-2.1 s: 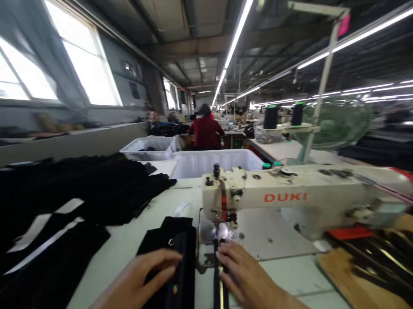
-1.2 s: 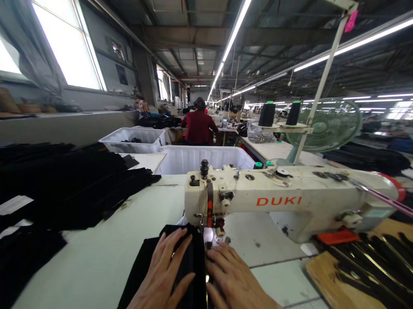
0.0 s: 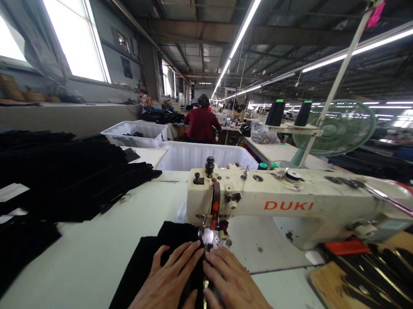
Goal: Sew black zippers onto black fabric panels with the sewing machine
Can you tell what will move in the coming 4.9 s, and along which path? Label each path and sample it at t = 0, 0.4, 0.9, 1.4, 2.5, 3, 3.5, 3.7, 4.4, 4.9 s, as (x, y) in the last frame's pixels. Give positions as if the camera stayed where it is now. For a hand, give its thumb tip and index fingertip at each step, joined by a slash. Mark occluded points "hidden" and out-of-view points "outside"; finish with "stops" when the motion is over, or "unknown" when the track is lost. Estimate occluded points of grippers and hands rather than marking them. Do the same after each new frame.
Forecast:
black fabric panel with leather tab and gold ring: (165, 269) (166, 266) (167, 260) (167, 257) (155, 296) outside outside outside outside hidden
black zipper with gold teeth: (205, 282) (206, 279) (206, 271) (205, 268) (210, 301) outside outside outside outside (208, 273)
left hand: (186, 285)/(202, 253) (183, 288)/(203, 252) (187, 274)/(204, 245) (186, 272)/(206, 245) outside outside/(186, 303) outside outside outside unknown
right hand: (208, 287)/(203, 266) (206, 272)/(202, 247) (212, 255)/(201, 247) (211, 251)/(201, 244) outside outside outside outside outside (218, 283)/(199, 271)

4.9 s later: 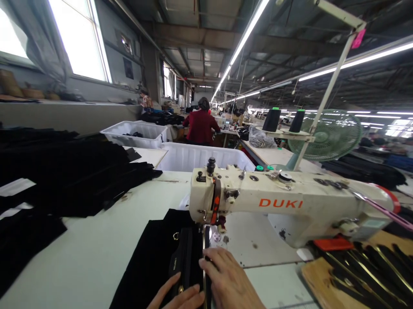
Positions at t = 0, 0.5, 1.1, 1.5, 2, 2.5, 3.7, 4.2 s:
black fabric panel with leather tab and gold ring: hidden hidden (164, 257) (166, 258) (163, 262) (167, 242) (172, 214) (169, 213)
black zipper with gold teeth: (206, 266) (206, 258) (205, 264) (204, 263) (205, 265) (206, 250) (203, 231) (201, 235)
right hand: (215, 275)/(198, 263) (220, 248)/(209, 235) (213, 231)/(208, 232) (210, 228)/(208, 226) (214, 229)/(209, 222) (216, 254)/(204, 237) stops

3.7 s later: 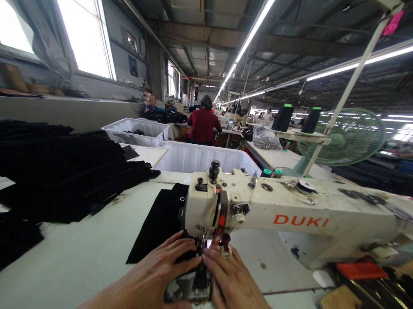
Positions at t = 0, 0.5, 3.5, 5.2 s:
black fabric panel with leather tab and gold ring: (168, 223) (163, 224) (246, 266) (250, 266)
black zipper with gold teeth: (203, 246) (200, 251) (205, 264) (204, 262)
right hand: (218, 278)/(201, 260) (219, 277)/(201, 257) (210, 304)/(198, 283) (214, 304)/(201, 286)

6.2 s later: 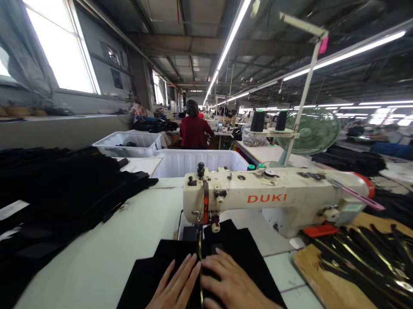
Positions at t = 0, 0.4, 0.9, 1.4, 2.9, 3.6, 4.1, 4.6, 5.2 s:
black fabric panel with leather tab and gold ring: (237, 266) (236, 266) (235, 263) (236, 262) (234, 255) (234, 255) (233, 246) (233, 245) (244, 278)
black zipper with gold teeth: (201, 266) (199, 266) (199, 264) (199, 262) (200, 257) (200, 259) (201, 253) (200, 251) (203, 279)
plain black fabric panel: (161, 275) (158, 277) (158, 267) (161, 267) (164, 260) (163, 261) (166, 255) (166, 252) (154, 303)
left hand: (194, 308)/(202, 272) (191, 300)/(201, 264) (185, 278)/(191, 247) (187, 276)/(200, 254) (195, 278)/(199, 255) (197, 276)/(199, 252) (190, 266)/(201, 241) (190, 263)/(201, 238) outside
right hand: (200, 306)/(194, 286) outside/(196, 281) (200, 305)/(195, 275) (200, 303)/(196, 279) (205, 269)/(201, 253) (206, 266)/(200, 251) (207, 251)/(201, 238) (206, 251)/(199, 236) outside/(203, 297)

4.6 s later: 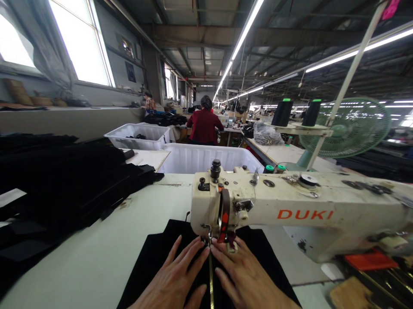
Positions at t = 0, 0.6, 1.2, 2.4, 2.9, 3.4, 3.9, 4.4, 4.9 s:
black fabric panel with leather tab and gold ring: (253, 268) outside outside outside (261, 292) (255, 265) (250, 246) (248, 245) (249, 241)
black zipper with gold teeth: (210, 270) outside outside outside (212, 282) (211, 260) (210, 242) (210, 241) (212, 239)
plain black fabric panel: (169, 266) outside outside outside (161, 296) (167, 262) (171, 242) (170, 242) (170, 238)
left hand: (198, 282)/(212, 252) outside outside outside unknown
right hand: (219, 271)/(210, 249) outside outside outside unknown

